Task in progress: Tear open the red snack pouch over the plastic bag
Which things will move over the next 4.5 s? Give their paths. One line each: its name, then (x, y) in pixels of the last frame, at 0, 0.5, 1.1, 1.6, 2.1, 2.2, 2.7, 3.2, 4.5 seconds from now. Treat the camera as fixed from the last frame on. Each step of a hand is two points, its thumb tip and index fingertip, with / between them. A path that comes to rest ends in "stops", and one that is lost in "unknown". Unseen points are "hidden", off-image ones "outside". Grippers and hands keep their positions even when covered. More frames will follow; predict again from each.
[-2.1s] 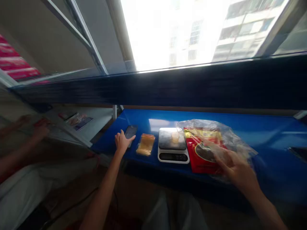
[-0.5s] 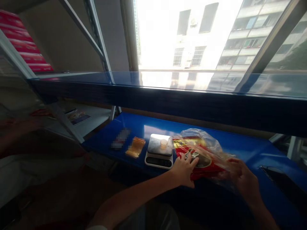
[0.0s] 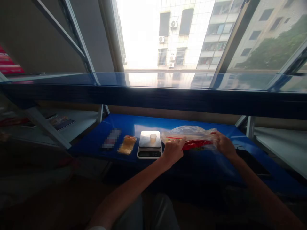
red and gold snack pouch: (191, 142) (193, 142) (185, 149) (205, 130) (239, 153) (231, 162) (167, 196) outside (188, 188)
clear plastic bag: (193, 136) (198, 141) (206, 148) (187, 139) (180, 137) stops
left hand: (179, 147)/(184, 137) (181, 148)/(185, 141) (167, 172)/(169, 158) (195, 157)/(192, 152) (190, 150)/(193, 151) (191, 154)/(199, 159) (170, 192)/(175, 189) outside/(186, 225) (196, 201)/(194, 186)

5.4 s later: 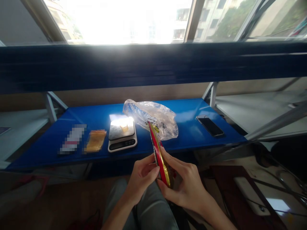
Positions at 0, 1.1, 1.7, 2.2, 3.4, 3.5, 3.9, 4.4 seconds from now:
red and gold snack pouch: (160, 157) (165, 157) (157, 151) (152, 157) (166, 153) (168, 153) (166, 155) (163, 159)
black smartphone: (211, 127) (211, 127) (211, 126) (213, 128) (222, 132) stops
left hand: (162, 166)/(164, 153) (173, 161)/(176, 160) (159, 144)/(158, 150) (148, 152)/(153, 150) (179, 155)/(178, 158) (180, 157)/(179, 157) (180, 159)/(179, 160) (173, 163)/(169, 169)
right hand: (162, 181)/(157, 147) (167, 178)/(160, 146) (207, 128)/(223, 121) (200, 132)/(209, 118) (175, 159)/(169, 147) (178, 161)/(171, 149) (179, 167)/(170, 156) (175, 171)/(166, 160)

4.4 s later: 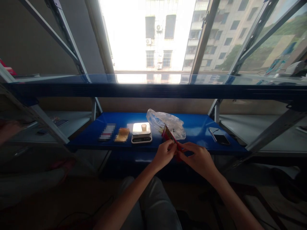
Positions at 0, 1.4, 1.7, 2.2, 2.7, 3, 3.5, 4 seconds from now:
red and gold snack pouch: (173, 143) (173, 146) (171, 147) (173, 148) (176, 149) (174, 150) (174, 152) (183, 159)
left hand: (179, 144)/(176, 150) (165, 146)/(166, 152) (169, 143)/(165, 149) (159, 145)/(155, 149) (167, 147)/(163, 153) (163, 146)/(162, 156) (158, 145)/(158, 154) (173, 141)/(169, 154)
right hand: (180, 151)/(175, 145) (181, 146)/(177, 149) (177, 147)/(175, 147) (185, 142)/(190, 151) (184, 144)/(187, 153) (185, 145)/(190, 153) (190, 143)/(195, 150) (173, 162)/(161, 167)

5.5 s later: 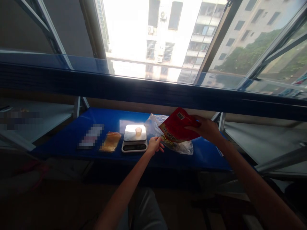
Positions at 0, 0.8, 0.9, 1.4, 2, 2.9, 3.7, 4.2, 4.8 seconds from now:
red and gold snack pouch: (177, 127) (181, 140) (180, 139) (176, 142) (178, 139) (173, 139) (175, 138) (178, 131) (174, 135)
left hand: (161, 137)/(164, 141) (166, 122)/(165, 121) (164, 120)/(164, 121) (157, 120)/(157, 128) (159, 116)/(159, 126) (149, 124)/(156, 130) (153, 119)/(157, 132) (153, 111)/(156, 126) (155, 113)/(156, 130)
right hand: (186, 125)/(188, 116) (188, 124)/(189, 123) (202, 123)/(198, 124) (196, 137)/(195, 138) (199, 128)/(192, 133) (196, 124)/(189, 137) (202, 130)/(195, 141) (204, 125)/(197, 138) (196, 127)/(191, 140)

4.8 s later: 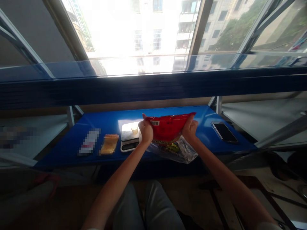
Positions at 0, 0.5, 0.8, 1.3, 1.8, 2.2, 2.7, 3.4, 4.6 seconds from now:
red and gold snack pouch: (168, 128) (170, 129) (167, 133) (168, 128) (169, 123) (171, 122) (167, 128) (165, 128) (171, 122)
left hand: (145, 109)/(149, 126) (139, 106)/(151, 114) (146, 105)/(142, 122) (142, 101)/(148, 114) (141, 93)/(148, 107) (154, 113)/(154, 116) (152, 117)/(152, 121) (148, 119)/(149, 118) (151, 126)/(145, 120)
right hand: (188, 117)/(186, 129) (195, 116)/(188, 127) (186, 113)/(183, 114) (191, 107)/(188, 114) (196, 101)/(190, 108) (199, 101)/(193, 108) (179, 123)/(178, 122) (178, 120)/(179, 120) (190, 116)/(191, 116)

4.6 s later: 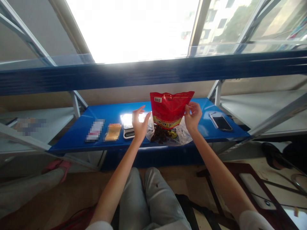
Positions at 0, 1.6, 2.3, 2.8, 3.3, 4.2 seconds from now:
red and gold snack pouch: (169, 110) (177, 104) (170, 107) (172, 105) (170, 109) (169, 108)
clear plastic bag: (170, 133) (176, 125) (174, 128) stops
left hand: (150, 113)/(145, 108) (154, 112)/(153, 114) (162, 94)/(157, 95) (167, 89)/(166, 90) (160, 92)/(161, 96) unknown
right hand: (186, 104)/(188, 104) (189, 104)/(194, 102) (183, 104)/(185, 96) (180, 93)/(181, 92) (183, 91)/(184, 93) (186, 87)/(183, 96)

